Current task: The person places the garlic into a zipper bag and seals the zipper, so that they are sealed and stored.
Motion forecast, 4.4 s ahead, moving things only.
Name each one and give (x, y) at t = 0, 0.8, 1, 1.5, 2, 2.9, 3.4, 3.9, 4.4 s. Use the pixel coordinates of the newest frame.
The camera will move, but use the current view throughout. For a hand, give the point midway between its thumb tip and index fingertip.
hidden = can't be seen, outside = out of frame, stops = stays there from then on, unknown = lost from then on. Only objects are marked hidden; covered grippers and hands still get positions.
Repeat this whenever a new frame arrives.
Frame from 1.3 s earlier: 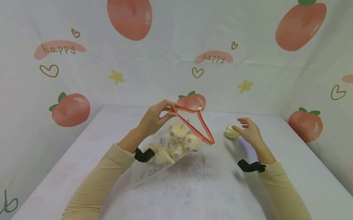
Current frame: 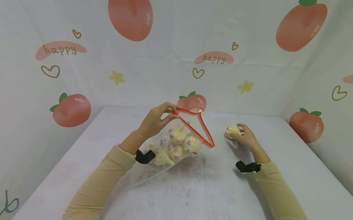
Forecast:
white garlic bulb: (233, 133) (234, 132) (234, 132) (235, 128) (235, 125) (233, 121) (231, 119) (228, 118) (225, 118)
left hand: (175, 116) (175, 117) (175, 116) (175, 116) (174, 115) (171, 108) (173, 110) (174, 112) (175, 112)
right hand: (233, 129) (234, 129) (234, 128) (235, 125) (236, 122) (234, 118) (234, 116) (231, 116) (226, 117)

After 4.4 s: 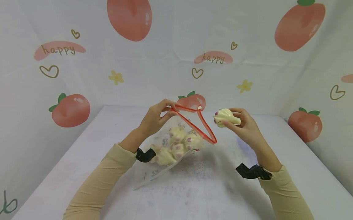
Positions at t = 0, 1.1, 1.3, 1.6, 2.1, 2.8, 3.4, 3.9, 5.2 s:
clear zipper bag with red seal: (176, 144) (175, 145) (175, 145) (176, 145) (176, 145) (176, 146) (176, 146) (176, 147) (176, 154)
white garlic bulb: (224, 118) (214, 120) (213, 121) (209, 123) (203, 125) (196, 128) (186, 133) (179, 137) hidden
left hand: (174, 112) (175, 113) (174, 114) (175, 114) (177, 114) (178, 115) (178, 115) (178, 115) (194, 132)
right hand: (226, 117) (215, 120) (214, 120) (210, 122) (202, 126) (197, 127) (196, 128) (204, 124) (206, 124)

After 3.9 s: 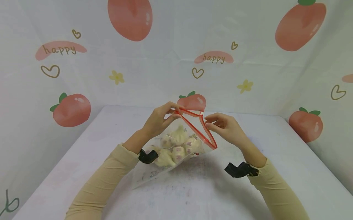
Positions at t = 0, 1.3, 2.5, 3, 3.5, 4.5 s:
clear zipper bag with red seal: (176, 147) (176, 154) (175, 149) (178, 144) stops
left hand: (179, 115) (195, 131) (197, 169) (188, 168) (184, 170) (180, 173)
right hand: (205, 123) (206, 124) (213, 125) (218, 129) stops

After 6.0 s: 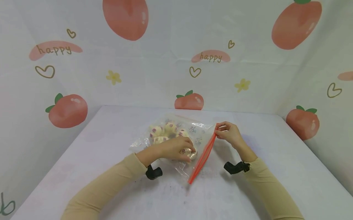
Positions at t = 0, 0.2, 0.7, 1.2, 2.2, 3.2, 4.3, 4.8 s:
left hand: (191, 159) (190, 158) (202, 127) (211, 118) (212, 121) (210, 119) (208, 117) (207, 116)
right hand: (215, 130) (214, 129) (215, 127) (214, 126) (212, 124) (210, 128) (208, 133) (207, 136)

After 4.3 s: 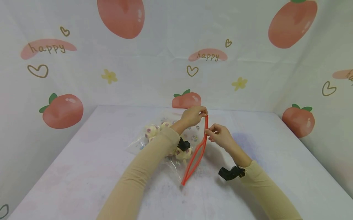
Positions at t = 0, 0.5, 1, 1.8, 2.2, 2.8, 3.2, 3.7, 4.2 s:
left hand: (206, 116) (205, 115) (204, 114) (202, 113) (201, 111) (199, 109) (198, 107) stops
right hand: (206, 133) (205, 136) (203, 139) (201, 146) (199, 150) (197, 155) (196, 158) (194, 161) (194, 165)

